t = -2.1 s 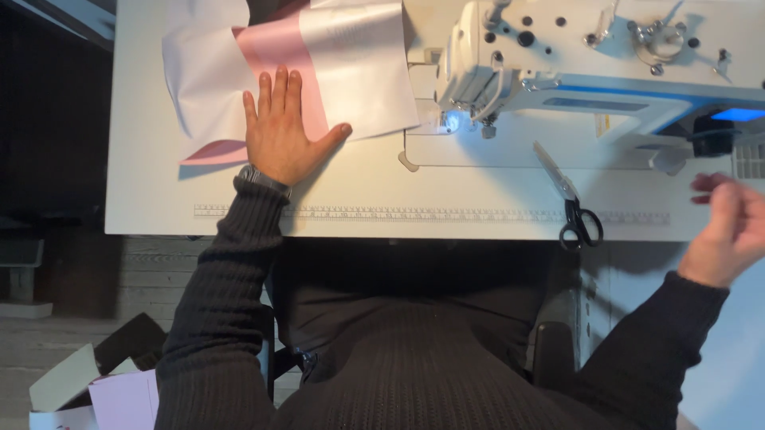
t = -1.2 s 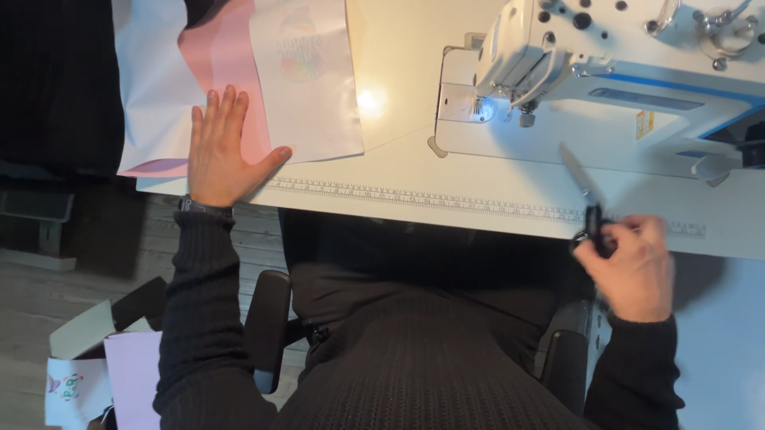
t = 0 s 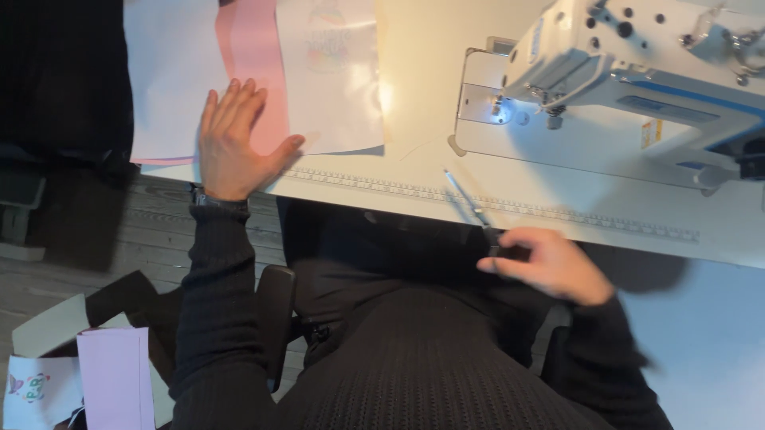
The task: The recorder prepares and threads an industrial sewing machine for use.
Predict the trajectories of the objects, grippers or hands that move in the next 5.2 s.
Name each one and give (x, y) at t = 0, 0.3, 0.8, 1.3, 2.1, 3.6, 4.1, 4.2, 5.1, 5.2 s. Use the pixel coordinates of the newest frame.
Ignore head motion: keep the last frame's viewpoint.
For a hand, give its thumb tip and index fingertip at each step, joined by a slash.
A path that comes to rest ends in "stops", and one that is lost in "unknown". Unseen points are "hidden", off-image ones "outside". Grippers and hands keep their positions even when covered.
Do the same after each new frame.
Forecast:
black-handled scissors: (485, 225) (613, 199) (613, 190) stops
thin white sewing thread: hidden hidden (520, 99) (468, 136) (476, 138) (519, 181) (516, 157) (515, 151) (510, 131) (511, 134)
left hand: (300, 141)/(263, 95) (359, 128)/(347, 115) (515, 112)/(515, 100) (450, 142)/(450, 139) (450, 170)/(449, 167) (497, 184)/(508, 176) (494, 160)/(502, 155) (494, 154)/(499, 152) (493, 129)/(498, 125) (493, 133)/(500, 126)
right hand: (491, 260)/(501, 257) (614, 234)/(629, 218) (570, 216)/(587, 201) (528, 126)/(505, 105) (502, 117)/(490, 129) (539, 185)/(521, 192) (527, 168)/(527, 163) (525, 161)/(526, 157) (516, 146)/(520, 142) (516, 148)/(519, 144)

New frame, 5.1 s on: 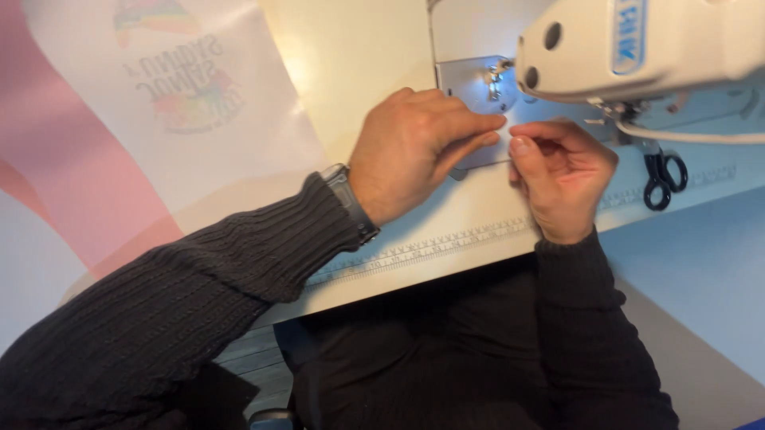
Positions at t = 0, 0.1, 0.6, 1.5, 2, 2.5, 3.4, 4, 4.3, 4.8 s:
black-handled scissors: (655, 161) (655, 161) (655, 161) (655, 161) (655, 161) (661, 168) (585, 226) (537, 221) (564, 219) (619, 170)
thin white sewing thread: (509, 128) (512, 132) (503, 148) (504, 148) (508, 147) (521, 146) (515, 150) (527, 162) (519, 158) (443, 107)
left hand: (492, 142)/(494, 130) (495, 149)/(500, 133) (499, 163)/(539, 109) (503, 170)/(517, 129) (501, 158)/(506, 147) (504, 151)/(499, 145) (495, 154)/(494, 149) (504, 164)/(507, 161) (498, 163)/(499, 157) (432, 102)/(424, 96)
right hand: (517, 140)/(520, 132) (519, 145)/(520, 136) (509, 152)/(504, 145) (505, 152)/(502, 145) (514, 149)/(507, 146) (676, 186)/(687, 179) (550, 273)/(573, 265) (512, 275)/(546, 267) (549, 261)/(571, 262) (638, 206)/(659, 179)

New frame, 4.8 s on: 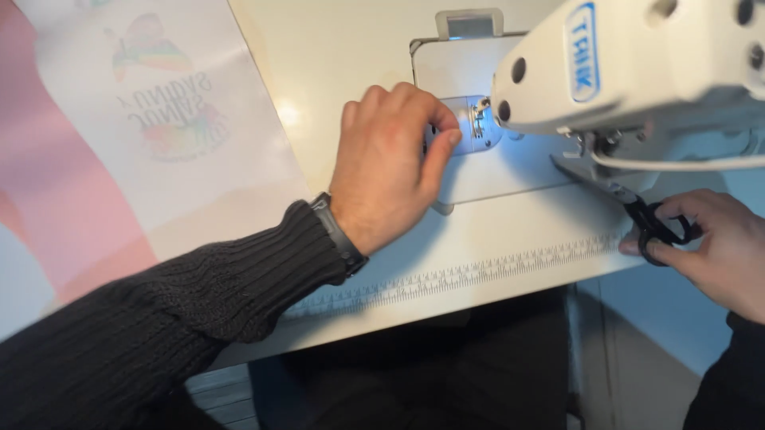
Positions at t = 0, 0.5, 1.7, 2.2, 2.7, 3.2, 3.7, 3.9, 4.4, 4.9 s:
left hand: (453, 126)/(445, 120) (459, 105)/(464, 93) (450, 98)/(443, 102) (450, 97)/(442, 99) (448, 99)/(441, 103) (446, 98)/(436, 108) (451, 93)/(440, 106) (451, 93)/(439, 108) (449, 92)/(439, 106) (448, 108)/(439, 103)
right hand: (655, 242)/(676, 214) (548, 140)/(559, 119) (616, 99)/(591, 87) (575, 131)/(562, 123) (637, 101)/(608, 95) (665, 123)/(629, 115) (637, 101)/(600, 89) (638, 103)/(603, 89) (619, 110)/(605, 93) (601, 106)/(602, 88)

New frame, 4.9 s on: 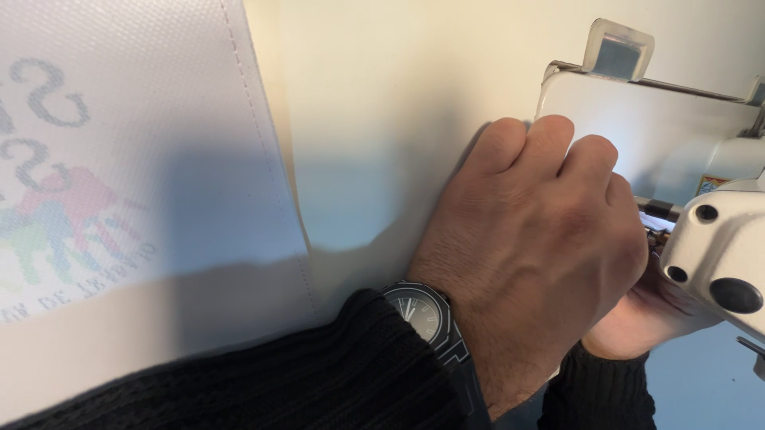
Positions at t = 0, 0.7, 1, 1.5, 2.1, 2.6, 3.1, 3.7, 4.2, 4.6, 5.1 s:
left hand: (572, 252)/(566, 244) (587, 230)/(568, 239) (589, 233)/(568, 243) (575, 236)/(564, 241) (588, 231)/(559, 252) (584, 233)/(570, 232) (561, 239)/(570, 213) (561, 231)/(560, 227) (559, 223)/(553, 240) (557, 211)/(549, 243) (554, 215)/(548, 244)
right hand: (665, 230)/(660, 198) (657, 223)/(672, 199) (660, 229)/(684, 207) (674, 235)/(685, 211) (706, 244)/(688, 202) (642, 239)/(690, 208) (591, 232)/(662, 202) (620, 222)/(685, 198) (673, 227)/(687, 195) (663, 219)/(666, 205) (656, 217)/(662, 207)

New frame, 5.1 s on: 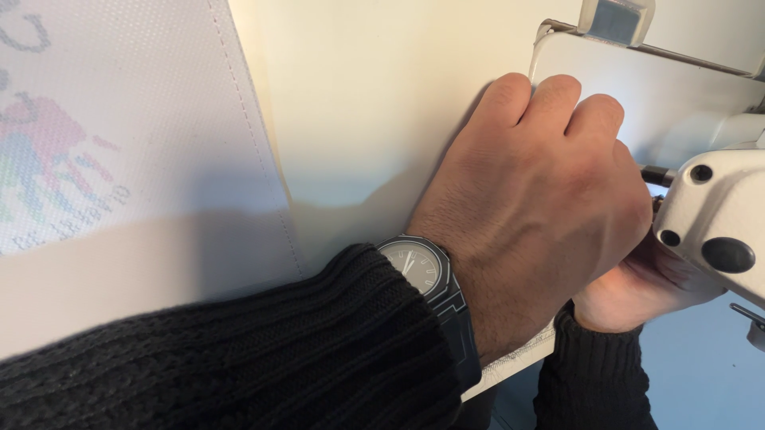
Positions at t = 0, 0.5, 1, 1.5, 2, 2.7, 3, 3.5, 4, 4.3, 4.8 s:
left hand: (553, 194)/(547, 224) (562, 193)/(554, 220) (570, 202)/(557, 211) (575, 194)/(559, 212) (566, 192)/(554, 212) (565, 195)/(562, 215) (569, 186)/(559, 208) (572, 180)/(556, 211) (574, 171)/(555, 209) (567, 176)/(554, 209) (569, 181)/(558, 208)
right hand: (656, 202)/(663, 191) (653, 202)/(665, 189) (660, 192)/(676, 168) (704, 215)/(681, 177) (724, 227)/(683, 181) (672, 203)/(683, 170) (707, 218)/(682, 188) (728, 233)/(671, 183) (720, 231)/(664, 198) (719, 232)/(664, 192) (723, 229)/(669, 192)

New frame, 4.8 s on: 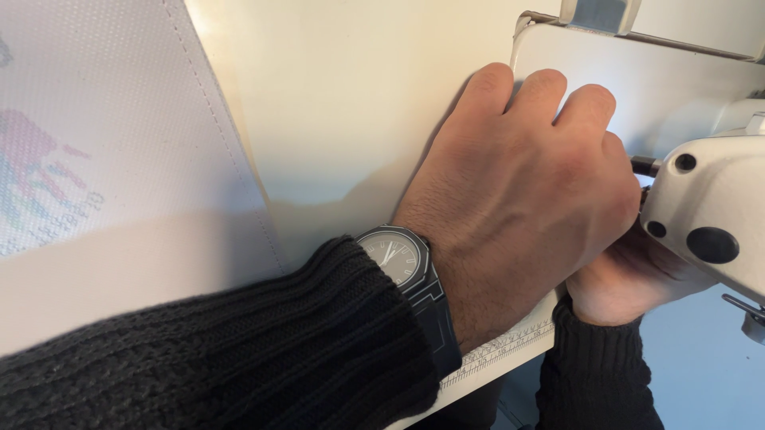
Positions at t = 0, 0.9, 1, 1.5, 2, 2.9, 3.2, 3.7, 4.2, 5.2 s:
left hand: (547, 179)/(536, 208) (546, 173)/(533, 209) (550, 177)/(534, 211) (550, 175)/(535, 209) (553, 173)/(534, 209) (556, 164)/(536, 205) (564, 174)/(541, 205) (563, 176)/(536, 207) (558, 172)/(535, 209) (572, 174)/(547, 209)
right hand: (721, 220)/(664, 184) (703, 214)/(663, 189) (713, 214)/(666, 185) (708, 215)/(659, 189) (708, 216)/(660, 183) (715, 221)/(662, 186) (724, 223)/(659, 183) (725, 225)/(661, 183) (711, 220)/(660, 186) (724, 221)/(667, 183)

